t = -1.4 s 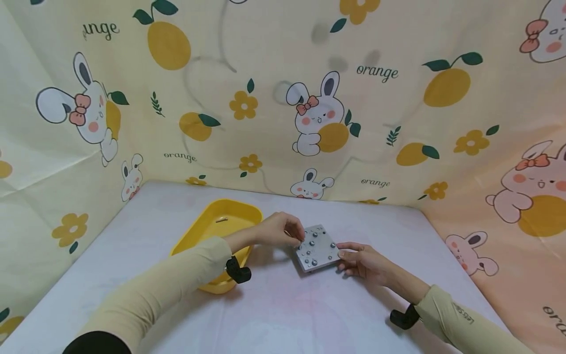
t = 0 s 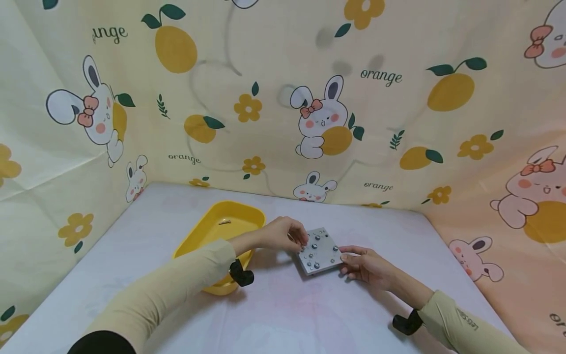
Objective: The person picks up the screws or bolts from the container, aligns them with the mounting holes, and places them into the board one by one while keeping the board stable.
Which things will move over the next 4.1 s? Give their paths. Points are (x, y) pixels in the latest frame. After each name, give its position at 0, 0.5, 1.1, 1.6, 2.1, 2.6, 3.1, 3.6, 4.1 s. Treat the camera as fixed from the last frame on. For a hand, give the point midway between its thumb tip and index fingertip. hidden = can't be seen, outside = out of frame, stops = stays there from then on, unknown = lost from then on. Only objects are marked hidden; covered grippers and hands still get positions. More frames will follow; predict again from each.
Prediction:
small metal screw: (225, 222) (225, 222) (225, 222) (226, 225) (228, 229) (230, 231) (229, 243) (230, 246) (239, 231)
left hand: (309, 245) (289, 222) (243, 214) (241, 221) (239, 222) (236, 229) (238, 243) (240, 242) (252, 225)

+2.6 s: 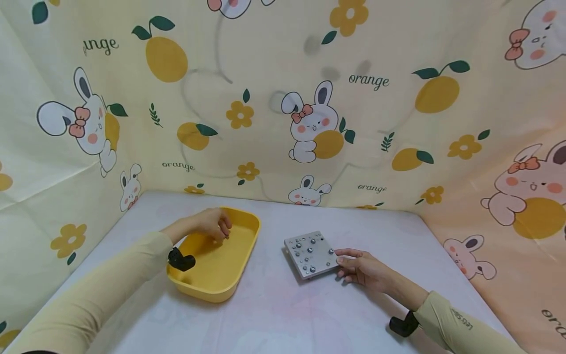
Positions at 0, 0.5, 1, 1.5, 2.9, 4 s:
small metal screw: (225, 237) (224, 248) (225, 252) (233, 236) (304, 235) (303, 238)
left hand: (231, 235) (233, 248) (234, 247) (246, 229) (312, 230) (295, 227)

